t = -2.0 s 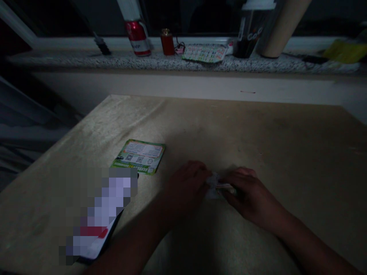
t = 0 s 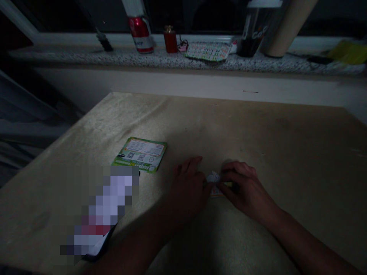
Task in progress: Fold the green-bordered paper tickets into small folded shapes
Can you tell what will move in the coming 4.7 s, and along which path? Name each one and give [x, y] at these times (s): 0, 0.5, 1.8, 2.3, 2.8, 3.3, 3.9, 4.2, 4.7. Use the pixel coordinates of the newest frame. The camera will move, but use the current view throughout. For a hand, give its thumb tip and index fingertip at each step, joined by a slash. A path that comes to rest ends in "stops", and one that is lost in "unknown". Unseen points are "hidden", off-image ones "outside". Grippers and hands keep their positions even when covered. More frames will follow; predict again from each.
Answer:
folded green-bordered paper ticket: [215, 182] [214, 181] [214, 177] [223, 180] [228, 190] [223, 196] [229, 181] [232, 182] [235, 185]
left hand: [212, 185]/[206, 185] [213, 188]/[205, 188] [213, 185]/[205, 174] [220, 188]/[209, 170] [222, 192]/[222, 194] [222, 189]/[222, 196] [215, 180]/[210, 178] [212, 175]/[206, 176] [218, 185]/[204, 183]
right hand: [220, 185]/[220, 184] [219, 186]/[220, 185] [224, 184]/[224, 180] [224, 188]/[220, 188] [222, 193]/[226, 201] [221, 199]/[225, 207] [229, 185]/[227, 187] [231, 185]/[227, 185] [234, 187]/[229, 187]

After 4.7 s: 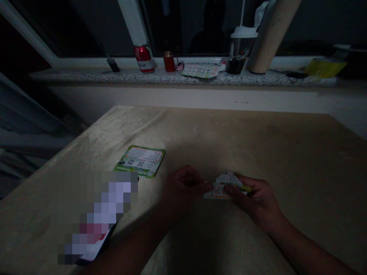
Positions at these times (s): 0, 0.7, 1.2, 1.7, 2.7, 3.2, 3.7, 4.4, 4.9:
folded green-bordered paper ticket: [226, 186] [228, 182] [228, 184] [226, 188] [210, 186] [208, 186] [209, 189] [214, 190] [219, 189]
left hand: [210, 187]/[198, 185] [206, 185]/[209, 182] [210, 186]/[210, 188] [209, 188]/[205, 199] [216, 191]/[213, 194] [212, 189]/[210, 193] [214, 193]/[206, 202] [218, 195]/[217, 188] [205, 179]/[202, 170]
right hand: [225, 188]/[221, 189] [228, 185]/[224, 187] [228, 186]/[226, 191] [224, 191]/[225, 197] [221, 191]/[223, 199] [228, 191]/[228, 184] [224, 193]/[224, 199] [228, 192]/[238, 209] [243, 178]/[233, 195]

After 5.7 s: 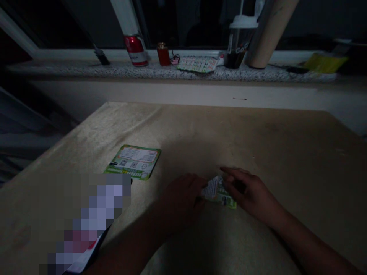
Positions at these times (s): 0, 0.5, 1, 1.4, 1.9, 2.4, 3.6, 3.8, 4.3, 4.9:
folded green-bordered paper ticket: [217, 192] [216, 193] [216, 192] [215, 189] [215, 189] [215, 188] [219, 187] [217, 185] [219, 185] [222, 185]
left hand: [200, 199]/[207, 189] [202, 203]/[204, 198] [201, 204]/[204, 205] [203, 195]/[206, 193] [204, 192]/[205, 189] [205, 190]/[205, 188] [220, 199]/[212, 184] [218, 197]/[209, 183] [216, 196]/[206, 176] [215, 198]/[206, 179]
right hand: [225, 183]/[218, 173] [227, 210]/[227, 205] [228, 205]/[224, 208] [228, 197]/[225, 202] [227, 194]/[229, 202] [221, 195]/[221, 192] [221, 194]/[233, 187] [220, 196]/[233, 190] [224, 193]/[246, 191] [228, 193]/[250, 191]

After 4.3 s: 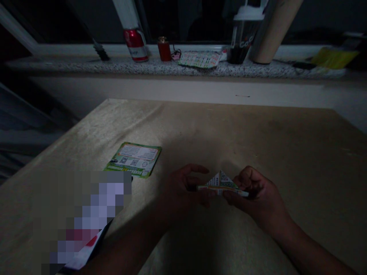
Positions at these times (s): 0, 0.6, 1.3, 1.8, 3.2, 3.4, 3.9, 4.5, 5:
folded green-bordered paper ticket: [221, 184] [224, 183] [220, 181] [223, 179] stops
left hand: [218, 194]/[208, 175] [217, 197]/[207, 177] [210, 191]/[199, 176] [209, 191]/[197, 185] [207, 185]/[200, 188] [207, 185]/[199, 187] [206, 184]/[201, 183] [208, 184]/[206, 181] [208, 185]/[206, 188]
right hand: [226, 192]/[248, 190] [230, 192]/[253, 191] [234, 196]/[242, 188] [236, 196]/[244, 194] [235, 187]/[244, 195] [236, 186]/[246, 195] [237, 186]/[242, 187] [237, 185]/[239, 182] [237, 184]/[237, 185]

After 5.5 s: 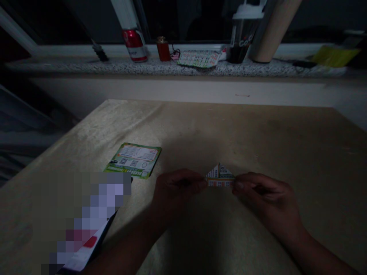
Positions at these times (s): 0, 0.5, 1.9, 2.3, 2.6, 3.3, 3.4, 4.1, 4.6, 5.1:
folded green-bordered paper ticket: [220, 176] [215, 178] [220, 194] [217, 192] [215, 192] [212, 187] [213, 185] [206, 187] [208, 189] [221, 181]
left hand: [206, 185]/[204, 184] [202, 186]/[207, 180] [211, 189]/[216, 194] [209, 188]/[214, 191] [208, 185]/[210, 190] [216, 192]/[211, 191] [216, 191]/[211, 183] [209, 197]/[211, 178] [209, 200]/[209, 176] [207, 188]/[213, 176]
right hand: [235, 184]/[235, 186] [234, 188]/[230, 186] [231, 193]/[238, 204] [228, 193]/[233, 199] [225, 195]/[232, 202] [221, 191]/[233, 201] [223, 191]/[233, 200] [217, 198]/[219, 191] [224, 197]/[216, 195] [232, 184]/[219, 186]

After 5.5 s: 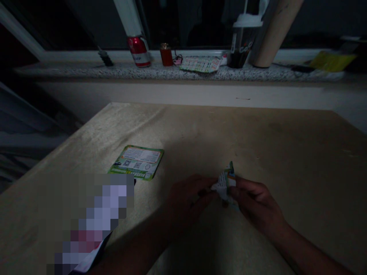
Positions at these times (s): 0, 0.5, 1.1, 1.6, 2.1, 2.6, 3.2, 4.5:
folded green-bordered paper ticket: [225, 186] [230, 196] [227, 196] [224, 191] [223, 189] [222, 195] [218, 198] [218, 211]
left hand: [215, 195]/[220, 183] [219, 201]/[223, 192] [211, 203]/[224, 193] [212, 199]/[217, 198] [212, 199]/[210, 181] [217, 196]/[218, 193] [217, 197]/[215, 198] [217, 207]/[209, 212]
right hand: [231, 191]/[225, 199] [226, 229]/[215, 203] [228, 208]/[215, 204] [226, 208]/[219, 205] [224, 203]/[226, 179] [221, 209]/[222, 186] [222, 202]/[223, 212] [222, 210]/[230, 224]

